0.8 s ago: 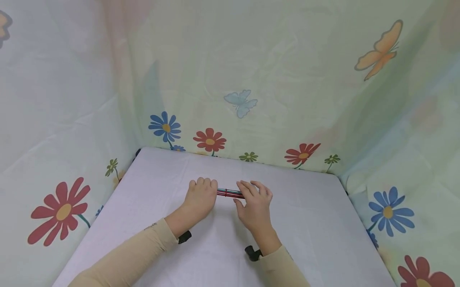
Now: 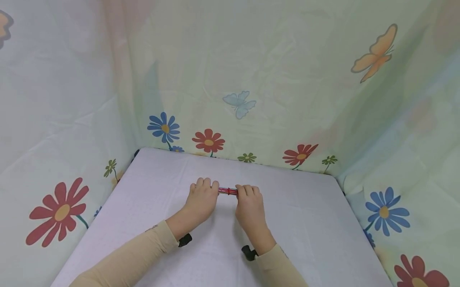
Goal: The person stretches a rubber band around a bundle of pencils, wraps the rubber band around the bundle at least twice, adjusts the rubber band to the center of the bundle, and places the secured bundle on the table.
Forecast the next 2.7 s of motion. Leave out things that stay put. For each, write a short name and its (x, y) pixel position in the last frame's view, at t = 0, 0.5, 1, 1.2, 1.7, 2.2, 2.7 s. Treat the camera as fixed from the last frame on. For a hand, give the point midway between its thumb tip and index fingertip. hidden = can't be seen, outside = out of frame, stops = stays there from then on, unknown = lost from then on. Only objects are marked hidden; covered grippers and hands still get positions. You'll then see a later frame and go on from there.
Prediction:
bundle of colored pencils with rubber band: (227, 191) (228, 194) (227, 192) (228, 193) (227, 195) (226, 197) (225, 201)
right hand: (248, 191) (246, 198) (247, 194) (245, 195) (244, 199) (244, 199) (245, 204)

